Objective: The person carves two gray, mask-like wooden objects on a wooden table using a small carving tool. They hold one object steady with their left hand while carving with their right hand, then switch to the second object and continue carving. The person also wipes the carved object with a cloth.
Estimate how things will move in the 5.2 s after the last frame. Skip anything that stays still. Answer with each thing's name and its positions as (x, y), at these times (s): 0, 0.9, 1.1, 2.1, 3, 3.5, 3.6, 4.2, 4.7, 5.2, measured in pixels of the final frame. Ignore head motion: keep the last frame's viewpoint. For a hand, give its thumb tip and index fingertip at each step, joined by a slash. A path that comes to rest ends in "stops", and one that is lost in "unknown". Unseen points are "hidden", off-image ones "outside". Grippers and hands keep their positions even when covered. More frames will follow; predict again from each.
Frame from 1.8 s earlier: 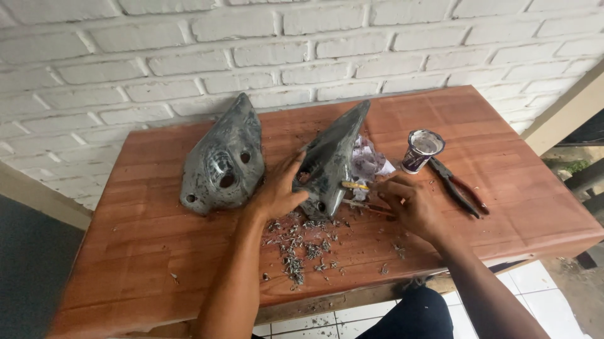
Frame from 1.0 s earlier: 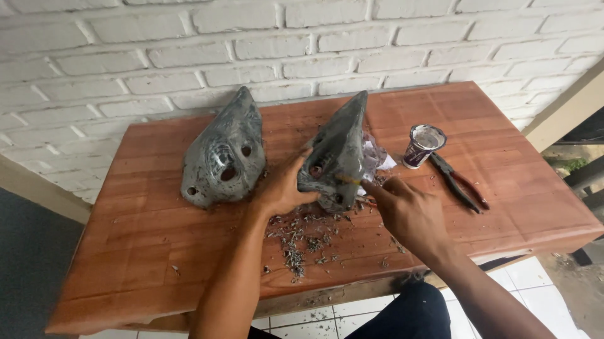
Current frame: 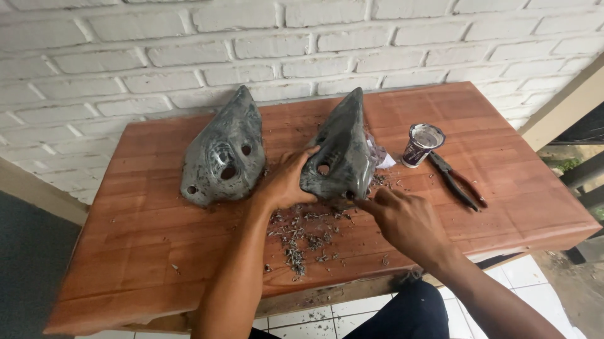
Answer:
small yellow-handled brush tool: (358, 201) (381, 206) (374, 206) (370, 186) (356, 190) (340, 187) (336, 187) (363, 204) (368, 191) (366, 166)
left hand: (314, 200)/(318, 147) (326, 205)/(331, 149) (324, 206)/(329, 150) (319, 207)/(327, 151) (328, 209)/(333, 153) (331, 208)/(335, 153) (330, 208)/(334, 154) (329, 209)/(336, 153) (333, 207)/(338, 154) (338, 210)/(341, 160)
right hand: (376, 205)/(357, 203) (391, 215)/(377, 213) (389, 217)/(372, 215) (391, 202)/(382, 201) (374, 204)/(366, 202) (365, 200)/(358, 200) (361, 199)/(353, 199) (388, 207)/(380, 209) (393, 199)/(386, 199) (387, 157)/(380, 167)

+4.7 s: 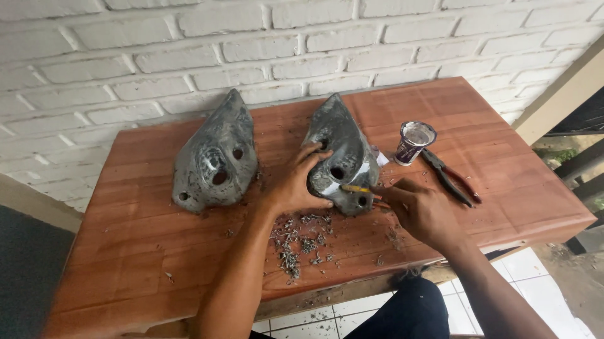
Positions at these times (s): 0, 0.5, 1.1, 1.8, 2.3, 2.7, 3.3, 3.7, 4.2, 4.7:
gray pointed mask-like piece: (342, 156) (340, 157) (338, 160) (337, 160) (344, 162) (339, 162) (324, 157) (324, 156) (320, 162) (319, 173)
small yellow-handled brush tool: (361, 190) (358, 166) (358, 164) (442, 117) (443, 120) (444, 122) (445, 124) (444, 126) (445, 132) (366, 143)
left hand: (327, 208)/(330, 155) (332, 211)/(333, 160) (324, 212)/(329, 161) (320, 212)/(323, 162) (331, 216)/(331, 161) (334, 213)/(336, 160) (322, 206)/(318, 154) (323, 206)/(318, 154) (313, 213)/(312, 159) (309, 226)/(315, 170)
right hand: (386, 198)/(379, 198) (379, 156)/(372, 167) (383, 157)/(369, 163) (462, 117)/(454, 111) (429, 131)/(431, 131) (430, 129)/(431, 130) (458, 121)/(454, 122) (461, 123)/(457, 124) (461, 131)/(460, 134) (381, 157)/(374, 144)

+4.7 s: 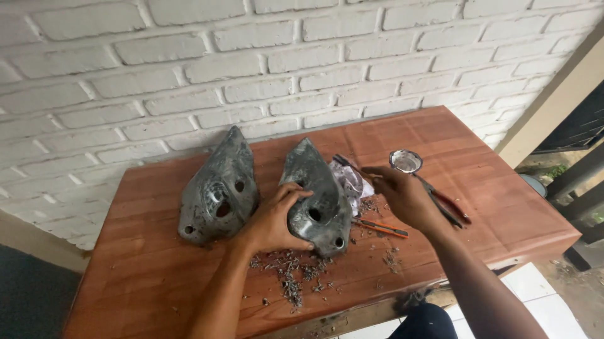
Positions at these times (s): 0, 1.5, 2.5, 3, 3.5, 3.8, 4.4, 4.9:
small yellow-handled brush tool: (357, 169) (315, 142) (333, 167) (324, 153) (332, 172) (337, 181) (335, 183) (344, 200)
left hand: (308, 249)/(311, 195) (308, 249)/(310, 197) (301, 254)/(299, 197) (296, 258)/(289, 194) (294, 256)/(288, 192) (295, 258)/(288, 191) (295, 260)/(289, 193) (298, 256)/(289, 190)
right hand: (372, 180)/(364, 169) (325, 143)/(320, 144) (347, 175)/(341, 172) (332, 159)/(328, 155) (349, 185)/(343, 181) (351, 194)/(347, 189) (351, 194)/(349, 194) (361, 214)/(356, 212)

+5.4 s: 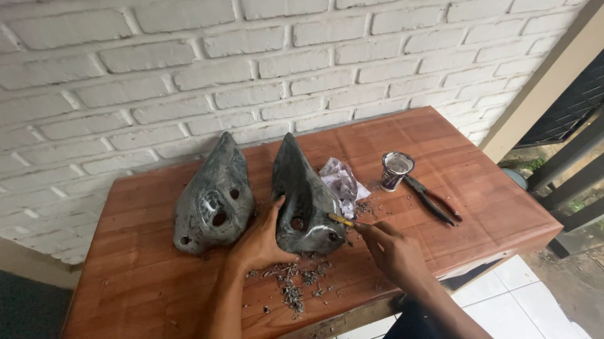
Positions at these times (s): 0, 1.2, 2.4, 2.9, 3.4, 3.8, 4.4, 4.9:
small yellow-handled brush tool: (347, 222) (329, 213) (330, 205) (341, 195) (342, 200) (353, 224) (344, 207) (313, 162)
left hand: (298, 260)/(282, 197) (309, 252)/(297, 197) (309, 252)/(297, 196) (302, 256)/(291, 199) (296, 261)/(282, 197) (294, 263)/(280, 196) stops
right hand: (367, 235)/(357, 228) (350, 222)/(345, 223) (347, 195)/(346, 205) (360, 202)/(356, 205) (358, 206)/(355, 207) (373, 221)/(375, 227) (364, 212)/(362, 219) (324, 166)/(320, 164)

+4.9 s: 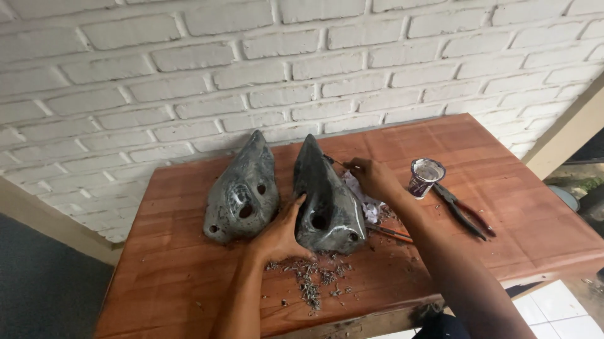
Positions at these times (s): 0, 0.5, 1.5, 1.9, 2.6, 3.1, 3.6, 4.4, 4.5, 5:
gray pointed mask-like piece: (325, 201) (326, 199) (317, 192) (264, 194) (162, 243) (172, 238) (179, 236) (173, 240) stops
gray pointed mask-like piece: (243, 193) (243, 193) (243, 193) (243, 193) (243, 193) (243, 193) (243, 193) (252, 188) (255, 189) (294, 196)
small yellow-handled brush tool: (340, 164) (367, 194) (355, 190) (300, 190) (190, 227) (197, 229) (214, 217) (325, 190) (324, 190) (339, 178)
left hand: (310, 262)/(304, 195) (316, 261)/(306, 193) (314, 265)/(303, 194) (267, 277)/(242, 208) (174, 315)/(131, 261) (179, 307)/(140, 252) (170, 280)/(139, 245) (238, 172)/(220, 178) (238, 172)/(223, 180) (273, 176)/(266, 180)
right hand: (350, 169)/(347, 166) (383, 208)/(378, 200) (359, 204)/(354, 197) (311, 205)/(305, 196) (200, 238)/(200, 232) (204, 238)/(201, 230) (228, 229)/(225, 222) (331, 199)/(329, 190) (329, 199)/(329, 189) (349, 183)/(341, 178)

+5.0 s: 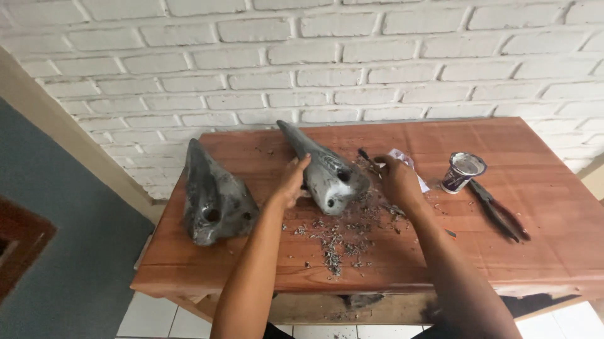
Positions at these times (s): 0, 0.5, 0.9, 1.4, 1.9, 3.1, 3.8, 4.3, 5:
gray pointed mask-like piece: (327, 174) (345, 164) (355, 155) (361, 146) (340, 154) (341, 160) (342, 171) (338, 174) (342, 171)
small yellow-handled brush tool: (373, 163) (393, 167) (401, 166) (414, 151) (394, 163) (401, 176) stops
orange utility knife: (426, 224) (426, 224) (426, 224) (426, 224) (426, 224) (425, 223) (378, 172) (355, 194) (349, 201)
left hand: (314, 148)/(304, 154) (326, 148)/(308, 154) (339, 163)/(319, 148) (344, 166)/(321, 143) (335, 164)/(317, 148) (343, 175)/(316, 152) (346, 197)/(323, 160) (338, 160)/(306, 142) (335, 169)/(308, 149)
right hand: (383, 168)/(375, 162) (395, 174)/(392, 168) (396, 180)/(395, 177) (401, 178)/(400, 174) (401, 210)/(400, 199) (395, 205)/(399, 203) (384, 190)/(373, 170) (367, 212)/(357, 196) (366, 226)/(351, 198)

